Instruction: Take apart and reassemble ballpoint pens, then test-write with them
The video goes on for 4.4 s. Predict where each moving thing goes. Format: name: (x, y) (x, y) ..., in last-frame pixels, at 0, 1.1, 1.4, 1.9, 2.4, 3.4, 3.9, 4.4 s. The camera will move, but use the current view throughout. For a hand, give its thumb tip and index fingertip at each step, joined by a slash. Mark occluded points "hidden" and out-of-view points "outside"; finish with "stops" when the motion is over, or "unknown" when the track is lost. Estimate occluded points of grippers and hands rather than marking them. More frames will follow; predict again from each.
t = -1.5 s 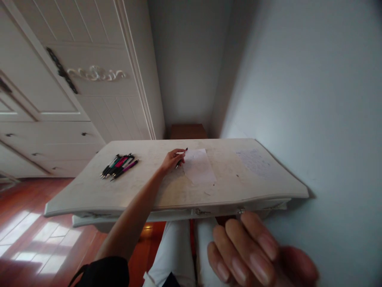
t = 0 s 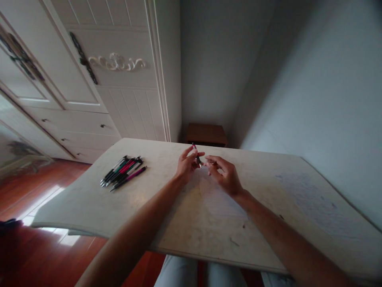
pink pen barrel: (196, 151) (206, 154) (208, 155) (203, 156) (200, 155) (199, 155) (201, 155) (203, 157)
black pen grip section: (199, 162) (219, 155) (220, 156) (216, 158) (212, 158) (211, 157) (213, 157) (215, 161)
left hand: (198, 149)/(196, 147) (199, 151)/(200, 149) (200, 152)/(201, 152) (196, 150)/(197, 155) (192, 147)/(192, 159) (193, 147)/(192, 158) (196, 148)/(194, 159) (197, 150)/(195, 160)
right hand: (207, 165)/(203, 159) (226, 151)/(227, 164) (226, 151)/(226, 164) (223, 154)/(220, 165) (219, 157)/(215, 163) (216, 159)/(216, 157) (219, 157)/(218, 161) (220, 156)/(218, 164)

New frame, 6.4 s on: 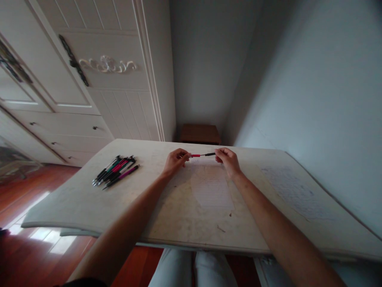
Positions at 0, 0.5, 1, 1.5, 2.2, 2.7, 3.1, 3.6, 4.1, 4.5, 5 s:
black pen grip section: (210, 155) (214, 156) (215, 157) (212, 160) (214, 159) (213, 160) (211, 161) (207, 162) (207, 164) (211, 165) (211, 161)
thin ink refill: (202, 155) (205, 158) (205, 159) (203, 161) (204, 159) (203, 160) (201, 163) (198, 165) (199, 165) (200, 166) (198, 163)
left hand: (192, 153)/(189, 156) (189, 159)/(190, 158) (186, 160)/(189, 159) (183, 160)/(189, 159) (179, 156)/(185, 155) (181, 158)/(184, 156) (186, 159)/(187, 158) (192, 165)/(192, 165) (192, 166)/(193, 166) (191, 165)/(191, 166) (189, 163)/(190, 163)
right hand: (215, 149)/(216, 153) (219, 149)/(220, 156) (218, 151)/(221, 157) (215, 157)/(218, 159) (218, 159)/(219, 157) (217, 160)/(213, 159) (215, 160)/(212, 161) (211, 161)/(207, 162) (211, 162)/(207, 163) (214, 162)/(209, 163) (214, 159)/(211, 160)

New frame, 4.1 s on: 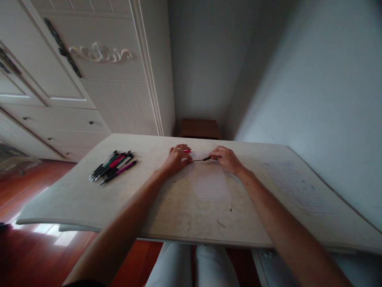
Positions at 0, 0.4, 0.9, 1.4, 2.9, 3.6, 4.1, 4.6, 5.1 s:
black pen grip section: (207, 159) (211, 160) (211, 156) (208, 157) (201, 155) (203, 153) (202, 154) (199, 153) (200, 150)
left hand: (192, 161)/(192, 162) (191, 160)/(191, 161) (189, 158)/(189, 159) (195, 162)/(195, 155) (196, 155)/(193, 161) (199, 157)/(196, 154) (199, 156)/(195, 161) (195, 150)/(190, 161) (195, 151)/(196, 152)
right hand: (211, 157)/(206, 158) (214, 157)/(209, 158) (214, 154)/(211, 155) (211, 149)/(211, 153) (208, 149)/(207, 159) (210, 145)/(211, 158) (208, 146)/(210, 159) (206, 150)/(206, 161) (207, 147)/(205, 160)

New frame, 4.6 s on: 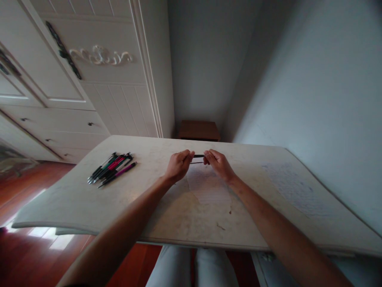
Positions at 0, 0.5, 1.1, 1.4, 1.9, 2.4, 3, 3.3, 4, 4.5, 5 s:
black pen grip section: (199, 155) (199, 152) (197, 155) (192, 156) (194, 156) (194, 155) (194, 153) (190, 158) stops
left hand: (194, 152)/(190, 163) (195, 153)/(195, 154) (192, 151)/(191, 157) (190, 148)/(185, 162) (190, 148)/(186, 161) (191, 149)/(188, 160) (191, 153)/(191, 154) (189, 158)/(192, 156) (172, 150)/(179, 147) (169, 152)/(173, 154) (178, 153)/(180, 151)
right hand: (205, 152)/(205, 163) (207, 149)/(204, 162) (203, 152)/(205, 165) (197, 160)/(197, 163) (202, 154)/(200, 162) (200, 155)/(199, 157) (209, 151)/(207, 152) (212, 156)/(207, 157) (215, 148)/(213, 153) (219, 143)/(226, 160) (218, 145)/(223, 162)

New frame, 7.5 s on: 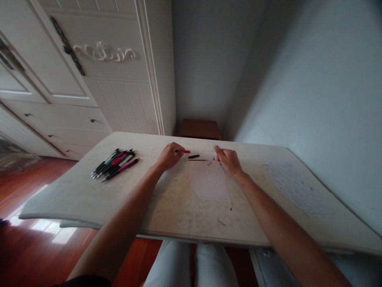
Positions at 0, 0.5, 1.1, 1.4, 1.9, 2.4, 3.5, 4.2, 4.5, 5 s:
thin ink refill: (198, 160) (198, 160) (198, 160) (195, 161) (197, 163) (196, 163) (202, 151) stops
left hand: (182, 153)/(186, 151) (184, 155)/(186, 155) (187, 153)/(188, 154) (189, 153)/(190, 153) (185, 155)/(190, 154) (186, 151)/(190, 151) (188, 145)/(186, 147) (193, 150)/(192, 149) (195, 152)/(193, 150) (195, 155)/(195, 148)
right hand: (215, 146)/(218, 161) (215, 146)/(218, 161) (203, 160)/(200, 152) (198, 164)/(192, 155) (201, 162)/(195, 154) (197, 162)/(194, 158) (206, 155)/(202, 154) (205, 157)/(200, 156) (203, 158)/(199, 156) (206, 154)/(202, 153)

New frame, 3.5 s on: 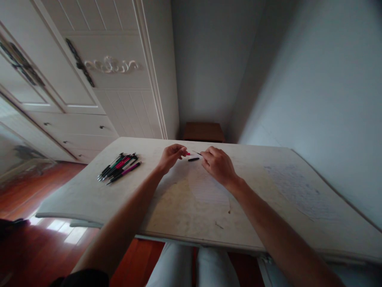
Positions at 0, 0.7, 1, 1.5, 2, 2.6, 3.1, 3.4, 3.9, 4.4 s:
pink pen barrel: (186, 153) (186, 155) (187, 156) (185, 156) (184, 156) (188, 151) (191, 153) (192, 155) (195, 160) (196, 160)
thin ink refill: (199, 154) (198, 156) (199, 157) (201, 155) (207, 151) (206, 151) (208, 152) (207, 154) (205, 159) (206, 160)
left hand: (187, 148)/(186, 151) (191, 153)/(191, 152) (193, 155)/(193, 153) (194, 158)/(194, 151) (182, 155)/(184, 156) (188, 153)/(187, 152) (190, 155)/(190, 153) (191, 157)/(191, 155) (195, 162)/(195, 160) (195, 162)/(196, 161)
right hand: (204, 158)/(201, 157) (204, 160)/(200, 159) (202, 161)/(199, 159) (205, 157)/(201, 156) (209, 153)/(205, 150) (210, 153)/(205, 152) (214, 153)/(208, 153) (212, 154)/(206, 154) (206, 159)/(201, 154) (206, 159)/(201, 156)

